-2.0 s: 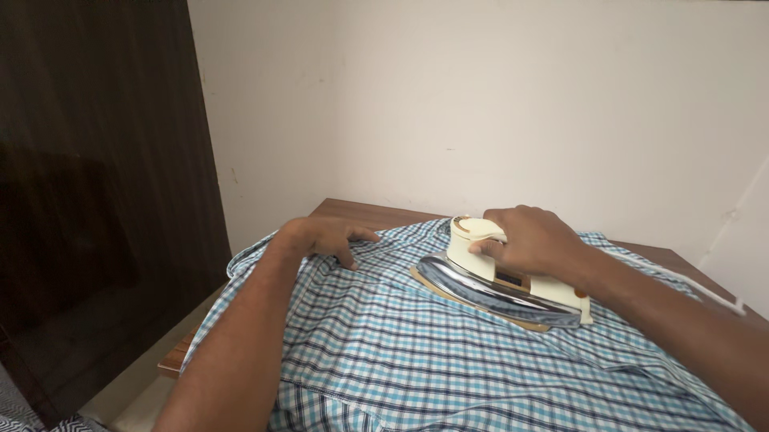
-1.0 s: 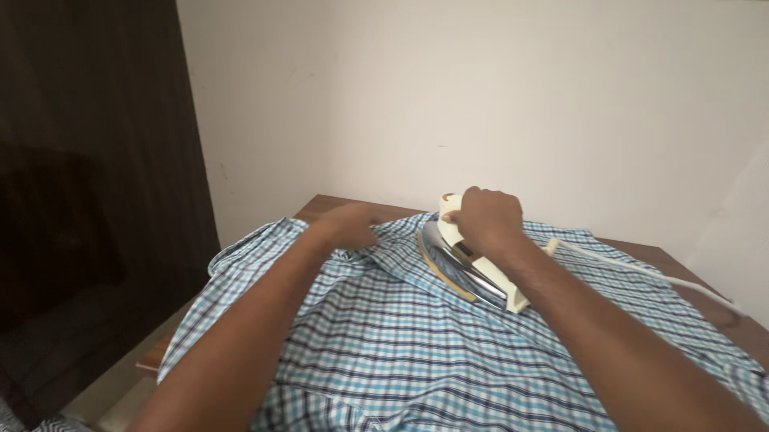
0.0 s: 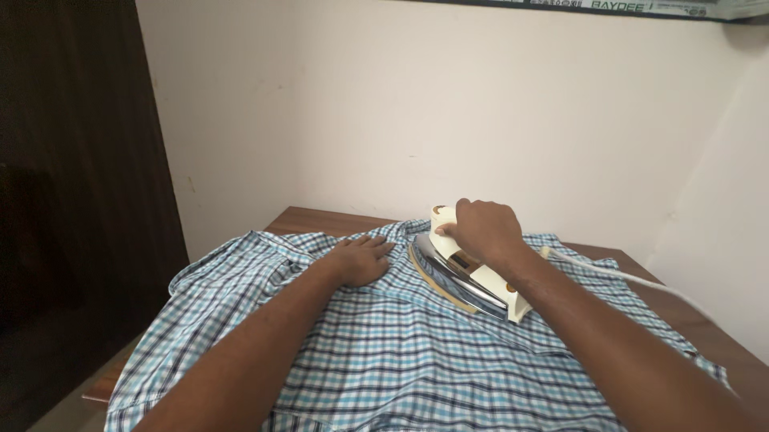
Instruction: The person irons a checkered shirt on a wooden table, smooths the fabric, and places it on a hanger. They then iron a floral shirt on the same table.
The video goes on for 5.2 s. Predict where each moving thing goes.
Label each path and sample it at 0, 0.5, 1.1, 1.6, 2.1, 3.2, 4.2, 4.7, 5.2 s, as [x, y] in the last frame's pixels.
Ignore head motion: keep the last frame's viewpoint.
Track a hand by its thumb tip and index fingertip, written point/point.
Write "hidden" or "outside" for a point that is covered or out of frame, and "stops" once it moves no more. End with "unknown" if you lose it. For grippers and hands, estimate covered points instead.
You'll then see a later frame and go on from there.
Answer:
cream and chrome clothes iron: [469, 270] [523, 305] [476, 300] [590, 356] [640, 329] [674, 329] [699, 225] [704, 233] [686, 234]
left hand: [388, 260]/[391, 242] [385, 259]/[389, 242] [384, 258]/[387, 241] [386, 256]/[389, 241] [455, 260]/[451, 245] [469, 283]/[459, 259] [464, 284]/[452, 261] [411, 279]/[429, 264] [321, 265]/[338, 258]
right hand: [435, 231]/[467, 226] [488, 266]/[506, 246] [437, 266]/[455, 245] [544, 318]/[556, 301] [578, 268]/[592, 259] [606, 264]/[643, 272] [728, 210]/[737, 219] [729, 250]/[738, 247] [584, 332]/[592, 319]

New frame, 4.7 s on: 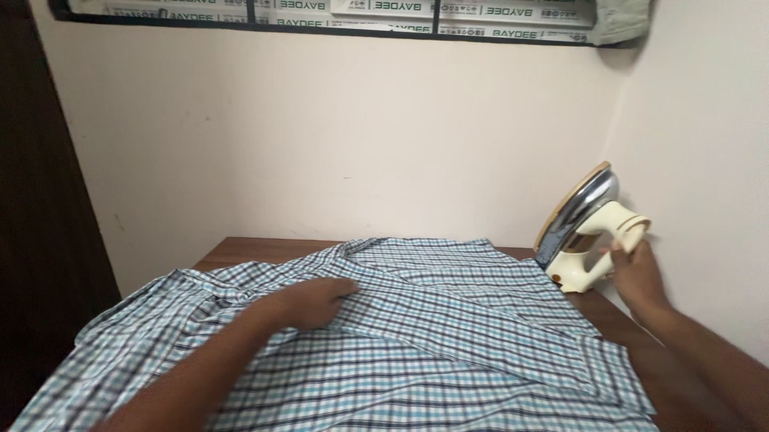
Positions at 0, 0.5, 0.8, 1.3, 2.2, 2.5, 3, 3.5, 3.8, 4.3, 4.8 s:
cream and chrome clothes iron: [586, 233] [548, 269] stops
blue and white checkered shirt: [358, 350] [355, 358] [357, 342] [333, 330] [318, 407] [357, 274] [408, 159] [392, 268] [418, 333] [401, 363] [407, 351]
left hand: [338, 305]/[357, 287] [241, 303]/[261, 292] [224, 237]/[233, 231] [143, 221]/[157, 213] [94, 369]/[137, 348] [151, 173]/[169, 180] [216, 169]/[241, 148] [71, 216]/[87, 203] [119, 362]/[111, 328] outside/[121, 431] [76, 328]/[110, 334]
right hand: [612, 244]/[620, 241] [498, 335]/[506, 321] [446, 190]/[441, 188] [413, 271]/[390, 253] [532, 394]/[520, 370] [528, 237]/[512, 201] [518, 200]/[510, 183] [572, 302]/[557, 304] [517, 342]/[514, 340] [425, 355]/[422, 318] [432, 339]/[430, 306]

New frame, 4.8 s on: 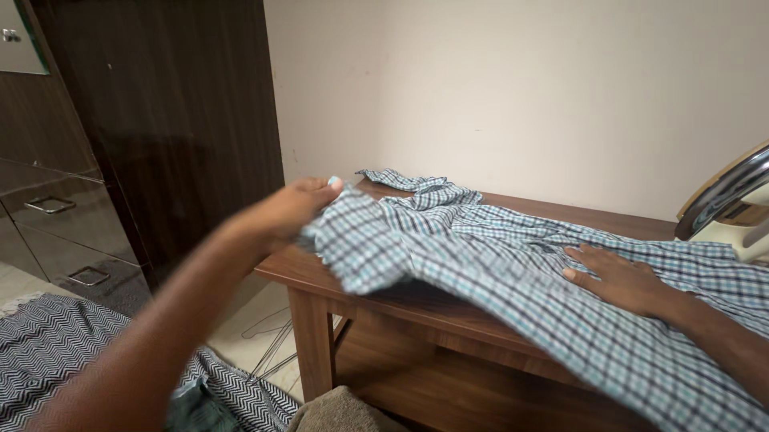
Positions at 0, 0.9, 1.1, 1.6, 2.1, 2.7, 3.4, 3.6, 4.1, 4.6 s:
blue and white checkered shirt: [541, 278] [515, 290] [514, 296] [497, 282] [496, 282] [500, 273] [499, 271] [501, 271] [498, 277] [505, 278]
left hand: [338, 184]/[347, 197] [414, 235]/[411, 211] [413, 224]/[406, 216] [383, 203]/[381, 198] [353, 212]/[345, 212] [360, 220]/[362, 211] [368, 226]/[376, 221] [377, 224]/[383, 220] [394, 231]/[386, 226] [400, 231]/[393, 224]
right hand: [570, 273]/[569, 249] [602, 302]/[594, 269] [627, 294]/[615, 266] [547, 221]/[551, 207] [391, 214]/[394, 214] [367, 212]/[370, 217] [387, 209]/[394, 215] [393, 222]/[399, 223] [396, 220]/[402, 230] [409, 210]/[416, 213]

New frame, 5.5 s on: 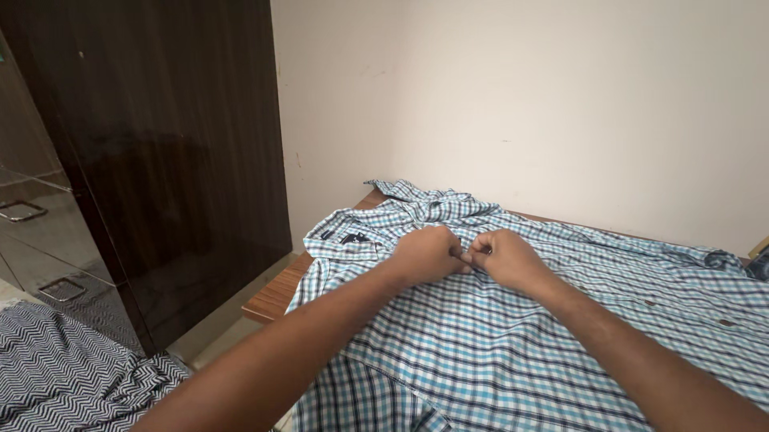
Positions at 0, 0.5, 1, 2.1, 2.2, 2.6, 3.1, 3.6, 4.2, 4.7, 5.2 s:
blue and white checkered shirt: [523, 306] [521, 307] [514, 305] [516, 285] stops
thin wire hanger: hidden hidden hidden [291, 338] [291, 338] [291, 338] [287, 348] [284, 349] [207, 368] [176, 312] [310, 194]
left hand: [469, 273]/[457, 261] [470, 270]/[458, 265] [453, 311]/[429, 308] [197, 324]/[207, 316] [206, 346]/[210, 338] [233, 388]/[232, 384] [238, 394]/[236, 392] [245, 382]/[237, 387] [175, 296]/[172, 321] [128, 202]/[109, 245] [183, 127]/[253, 134]
right hand: [462, 256]/[467, 264] [470, 246]/[473, 253] [487, 250]/[489, 238] [122, 372]/[126, 355] [152, 383]/[153, 365] [240, 412]/[244, 387] [229, 418]/[233, 393] [223, 419]/[226, 392] [195, 424]/[201, 410] [144, 350]/[163, 336] [284, 98]/[270, 123]

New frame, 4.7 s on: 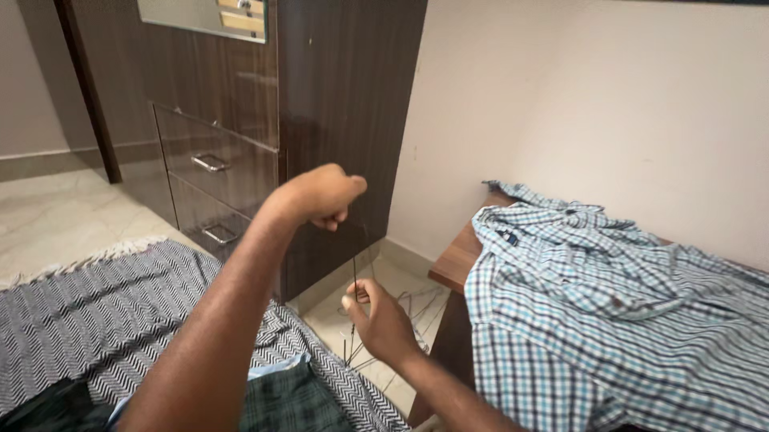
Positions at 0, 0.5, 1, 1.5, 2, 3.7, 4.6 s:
blue and white checkered shirt: [619, 312] [619, 312] [619, 312] [619, 331] [613, 323] [660, 314] [631, 320]
thin wire hanger: [356, 276] [489, 196] [519, 188] [515, 211] [553, 214] [511, 186] [484, 196]
left hand: [359, 181]/[340, 213] [495, 134]/[511, 143] [509, 163]/[515, 167] [509, 179]/[525, 208] [537, 198]/[554, 223] [506, 193]/[508, 206] [364, 323]/[348, 322]
right hand: [346, 301]/[353, 293] [525, 115]/[507, 134] [544, 159]/[521, 181] [566, 246]/[570, 221] [601, 186]/[603, 196] [576, 305]/[575, 296] [582, 254]/[573, 241]

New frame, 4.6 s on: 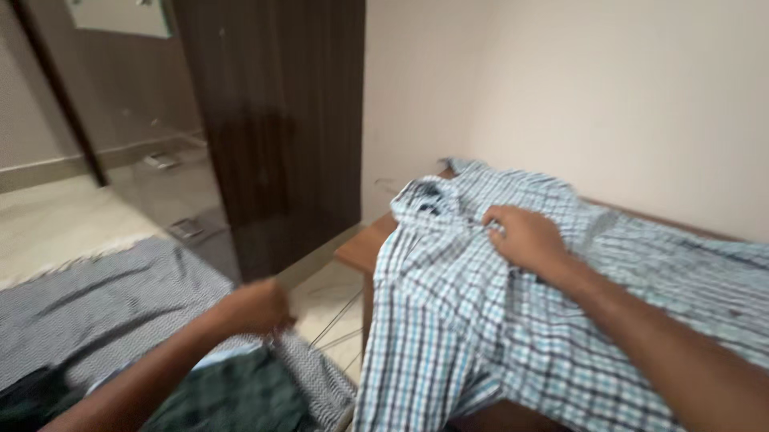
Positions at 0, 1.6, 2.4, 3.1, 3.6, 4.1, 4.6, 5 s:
blue and white checkered shirt: [559, 300] [545, 302] [557, 301] [539, 289] [551, 292] [592, 306] [587, 303] [581, 306]
thin wire hanger: [387, 185] [387, 185] [404, 210] [386, 202] [369, 207] stops
floral shirt: hidden [175, 326] [193, 282] stops
left hand: [293, 324]/[278, 323] [228, 254]/[212, 264] [406, 209]/[391, 208] [370, 190]/[372, 183] [439, 204]/[444, 195] [455, 236]/[475, 226] [514, 260]/[541, 253] [531, 256]/[540, 255]
right hand: [490, 241]/[484, 228] [479, 252]/[477, 244] [463, 234]/[472, 225] [471, 207]/[463, 195] [514, 233]/[511, 224] [676, 318]/[662, 286] [586, 273]/[582, 259] [544, 285]/[545, 273]

